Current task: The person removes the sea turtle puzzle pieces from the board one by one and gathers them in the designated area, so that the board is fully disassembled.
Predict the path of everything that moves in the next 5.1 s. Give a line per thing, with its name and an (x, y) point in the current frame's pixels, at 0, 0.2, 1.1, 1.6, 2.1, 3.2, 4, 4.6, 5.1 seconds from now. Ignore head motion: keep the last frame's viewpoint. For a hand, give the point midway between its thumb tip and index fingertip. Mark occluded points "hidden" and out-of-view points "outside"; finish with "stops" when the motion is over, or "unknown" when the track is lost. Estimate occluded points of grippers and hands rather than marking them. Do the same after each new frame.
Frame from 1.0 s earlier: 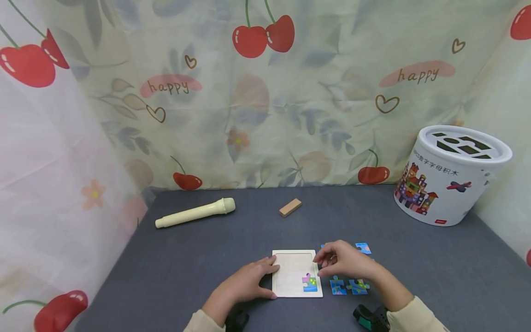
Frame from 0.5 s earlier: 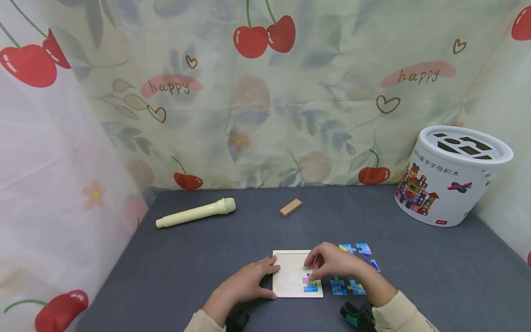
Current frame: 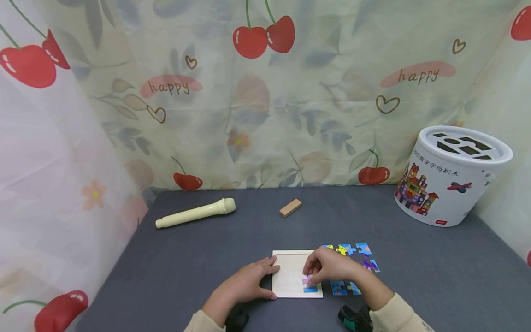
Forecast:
pink and blue puzzle corner piece: (310, 284) (310, 284) (308, 284) (309, 284) (310, 283) (355, 280) (380, 285) (380, 285) hidden
right hand: (304, 275) (305, 276) (306, 274) (305, 275) (306, 272) (347, 267) (372, 271) (373, 274) unknown

